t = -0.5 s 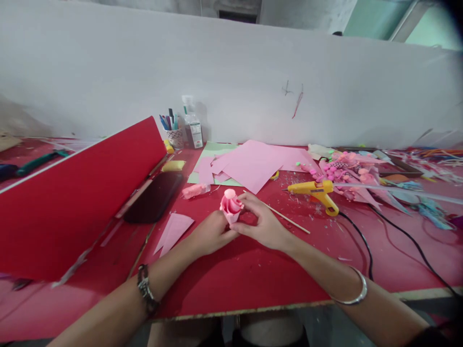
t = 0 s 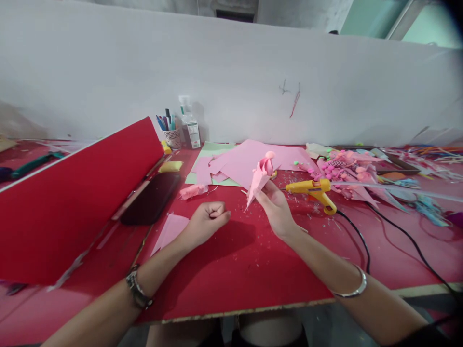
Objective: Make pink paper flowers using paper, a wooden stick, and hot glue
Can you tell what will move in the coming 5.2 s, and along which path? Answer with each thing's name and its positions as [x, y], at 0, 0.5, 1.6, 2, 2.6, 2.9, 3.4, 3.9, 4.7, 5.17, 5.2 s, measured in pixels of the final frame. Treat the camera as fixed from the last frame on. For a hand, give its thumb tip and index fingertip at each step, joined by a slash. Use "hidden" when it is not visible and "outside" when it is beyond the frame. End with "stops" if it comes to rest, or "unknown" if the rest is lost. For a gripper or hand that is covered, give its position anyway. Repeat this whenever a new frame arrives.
pink paper flower: [262, 174] [250, 179] [239, 201] [239, 197] [239, 194] [237, 195] [237, 196] [240, 193] [240, 185] [249, 191] [253, 194]
small pink clay ball: hidden hidden [211, 196] [214, 195] hidden hidden hidden [220, 208] [205, 202] [213, 202] [213, 202]
left hand: [229, 213]/[210, 217] [219, 217]/[224, 203] [220, 196]/[221, 186] [216, 193]/[217, 211] [223, 198]/[228, 200] [211, 192]/[212, 211] [214, 194]/[216, 212] [220, 197]/[219, 207] [211, 192]/[209, 212] [215, 193]/[216, 199] [214, 192]/[215, 201]
right hand: [255, 190]/[251, 177] [247, 198]/[243, 196] [242, 210]/[237, 197] [242, 209]/[237, 200] [242, 208]/[238, 199] [240, 209]/[237, 201] [240, 209]/[235, 198] [243, 205]/[238, 195] [241, 203]/[236, 194] [262, 208]/[256, 205] [267, 212]/[261, 210]

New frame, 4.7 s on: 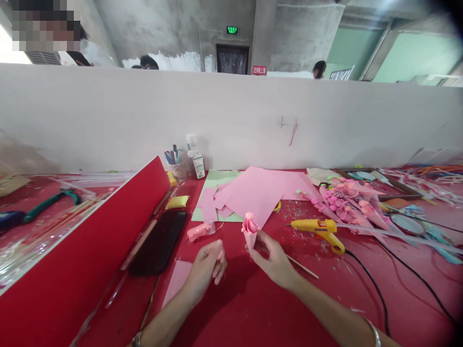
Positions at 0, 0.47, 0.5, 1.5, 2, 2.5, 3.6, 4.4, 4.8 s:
pink paper flower: [250, 229] [260, 244] [264, 247] [385, 208] hidden hidden hidden hidden hidden
small pink clay ball: [216, 251] [224, 251] [224, 250] [225, 241] [227, 242] [228, 255] [236, 252] [237, 243] [237, 242]
plastic packet of pink clay: [200, 231] [200, 231] [200, 231] [200, 231] [200, 231] [200, 231] [200, 231] [210, 232] [218, 241]
left hand: [222, 241]/[220, 261] [226, 242]/[226, 245] [225, 241]/[225, 247] [227, 242]/[229, 241] [229, 243]/[231, 236] [233, 254]/[228, 264] [178, 229]/[170, 209] [216, 241]/[215, 227] [230, 254]/[229, 233]
right hand: [252, 250]/[246, 239] [275, 264]/[268, 261] [280, 270]/[274, 267] [397, 213]/[392, 217] unknown

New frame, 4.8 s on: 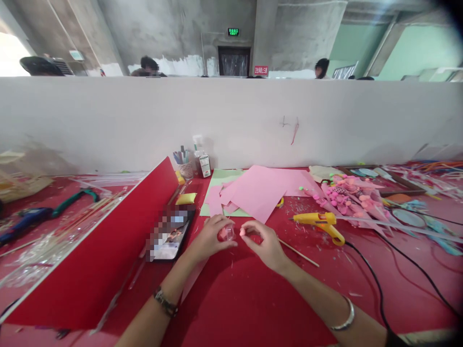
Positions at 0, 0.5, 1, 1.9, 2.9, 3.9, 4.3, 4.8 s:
plastic packet of pink clay: [226, 233] [233, 240] [230, 238] [232, 237] [233, 236] [218, 227] [218, 220] [218, 216]
yellow hot glue gun: [323, 222] [323, 222] [323, 222] [323, 222] [323, 222] [341, 218] stops
left hand: [237, 244]/[236, 226] [246, 252]/[246, 232] [240, 245]/[240, 226] [242, 242]/[243, 228] [241, 244]/[241, 223] [223, 222]/[214, 202] [218, 225]/[213, 208] [218, 230]/[219, 212]
right hand: [245, 237]/[242, 231] [242, 242]/[234, 240] [238, 253]/[229, 244] [243, 247]/[233, 240] [324, 257]/[323, 264] [351, 242]/[357, 236] [297, 245]/[294, 236] [247, 217]/[254, 195]

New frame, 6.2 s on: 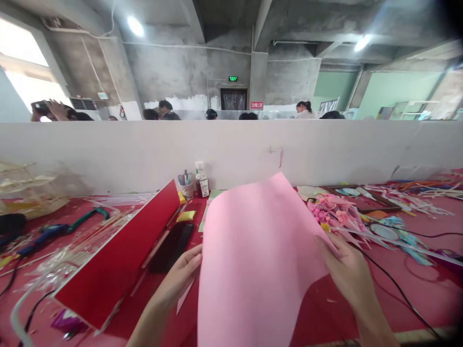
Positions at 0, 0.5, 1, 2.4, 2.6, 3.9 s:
large pink paper sheet: [257, 260] [237, 268] [242, 253] [247, 276] stops
left hand: [205, 255]/[215, 248] [212, 253]/[216, 250] [234, 257]/[236, 266] [230, 257]/[229, 275] [231, 257]/[229, 276] [232, 260]/[235, 277]
right hand: [316, 238]/[312, 236] [287, 294]/[271, 273] [242, 322]/[234, 290] [269, 258]/[266, 266] [269, 257]/[268, 268] [263, 259]/[263, 262]

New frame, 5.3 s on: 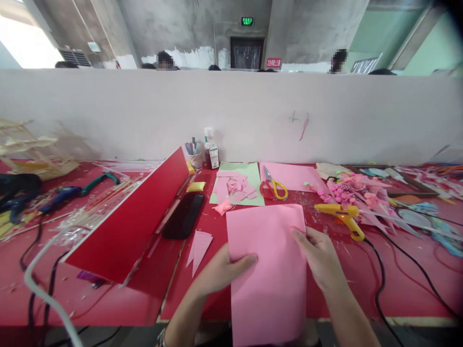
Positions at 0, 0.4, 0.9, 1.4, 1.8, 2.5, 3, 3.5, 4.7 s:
large pink paper sheet: [268, 272] [268, 273] [270, 272] [272, 275] [272, 295] [264, 284] [262, 276] [262, 276] [256, 276]
left hand: [255, 256]/[258, 251] [252, 247]/[258, 246] [250, 243]/[255, 242] [238, 246]/[240, 262] [235, 247]/[241, 256] [227, 250]/[230, 252] [225, 246]/[228, 229] [243, 259]/[248, 240] [237, 270]/[240, 242]
right hand: [291, 231]/[287, 240] [292, 227]/[299, 247] [291, 227]/[293, 241] [282, 228]/[293, 241] [258, 250]/[273, 254] [260, 241]/[264, 247] [263, 237]/[261, 239] [264, 237]/[262, 239] [250, 257]/[246, 240]

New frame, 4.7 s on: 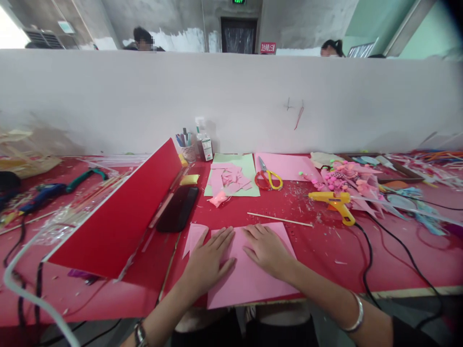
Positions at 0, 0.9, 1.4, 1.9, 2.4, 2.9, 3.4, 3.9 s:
large pink paper sheet: [252, 264] [254, 264] [255, 265] [257, 270] [270, 267] [253, 275] [255, 278] [251, 280]
left hand: [233, 259]/[236, 233] [219, 263]/[221, 234] [219, 268]/[221, 235] [231, 254]/[233, 227] [252, 231]/[249, 237] [236, 233]/[232, 246] [241, 235]/[235, 247] [246, 234]/[242, 242]
right hand: [245, 246]/[241, 230] [275, 236]/[271, 225] [281, 233]/[279, 229] [265, 234]/[262, 233] [261, 229]/[258, 231] [284, 224]/[281, 227] [269, 235]/[270, 237] [261, 239]/[267, 245]

